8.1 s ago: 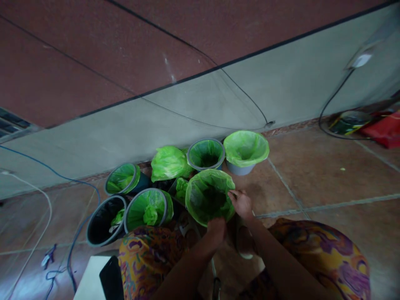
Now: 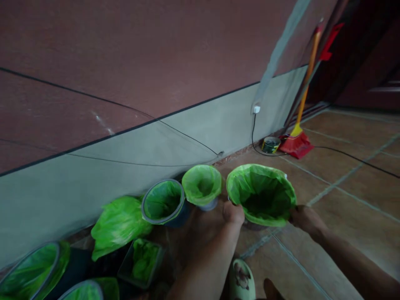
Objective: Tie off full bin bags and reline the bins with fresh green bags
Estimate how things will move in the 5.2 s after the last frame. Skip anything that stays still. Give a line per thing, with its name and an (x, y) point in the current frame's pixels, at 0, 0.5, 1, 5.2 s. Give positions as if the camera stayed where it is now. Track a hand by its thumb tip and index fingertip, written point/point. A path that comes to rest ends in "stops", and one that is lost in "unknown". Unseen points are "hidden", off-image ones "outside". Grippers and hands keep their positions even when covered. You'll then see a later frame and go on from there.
dark bin lined with a green bag: (261, 197) (244, 168) (237, 168) (230, 169)
left hand: (237, 207)/(237, 205) (228, 174)/(226, 175) (210, 177)/(211, 179) (157, 223)/(165, 227)
right hand: (290, 211)/(293, 223) (261, 175)/(260, 180) (257, 180)/(255, 185) (233, 179)/(232, 179)

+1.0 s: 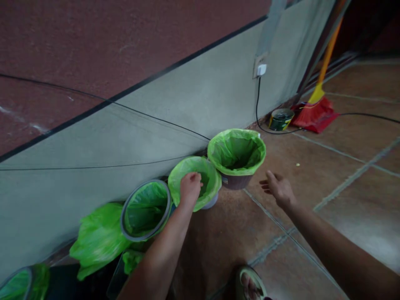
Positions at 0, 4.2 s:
dark bin lined with a green bag: (237, 157) (227, 160)
left hand: (199, 175)/(201, 177) (137, 241)/(149, 244)
right hand: (266, 172)/(262, 178) (232, 173)/(231, 173)

